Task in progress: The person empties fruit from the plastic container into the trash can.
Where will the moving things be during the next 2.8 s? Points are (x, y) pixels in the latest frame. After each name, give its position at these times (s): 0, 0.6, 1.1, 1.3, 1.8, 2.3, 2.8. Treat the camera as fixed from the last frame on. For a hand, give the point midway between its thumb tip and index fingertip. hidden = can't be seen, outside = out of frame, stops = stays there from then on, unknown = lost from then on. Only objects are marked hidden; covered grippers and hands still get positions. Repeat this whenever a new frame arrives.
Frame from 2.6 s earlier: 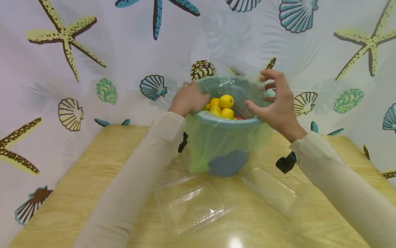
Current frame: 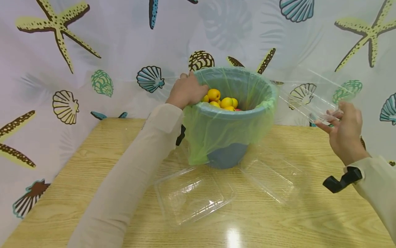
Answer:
clear plastic clamshell container: (312, 97) (311, 125) (298, 142) (293, 145) (288, 151) stops
right hand: (316, 105) (306, 128) (295, 139) (293, 140) (290, 147) (286, 151) (299, 145)

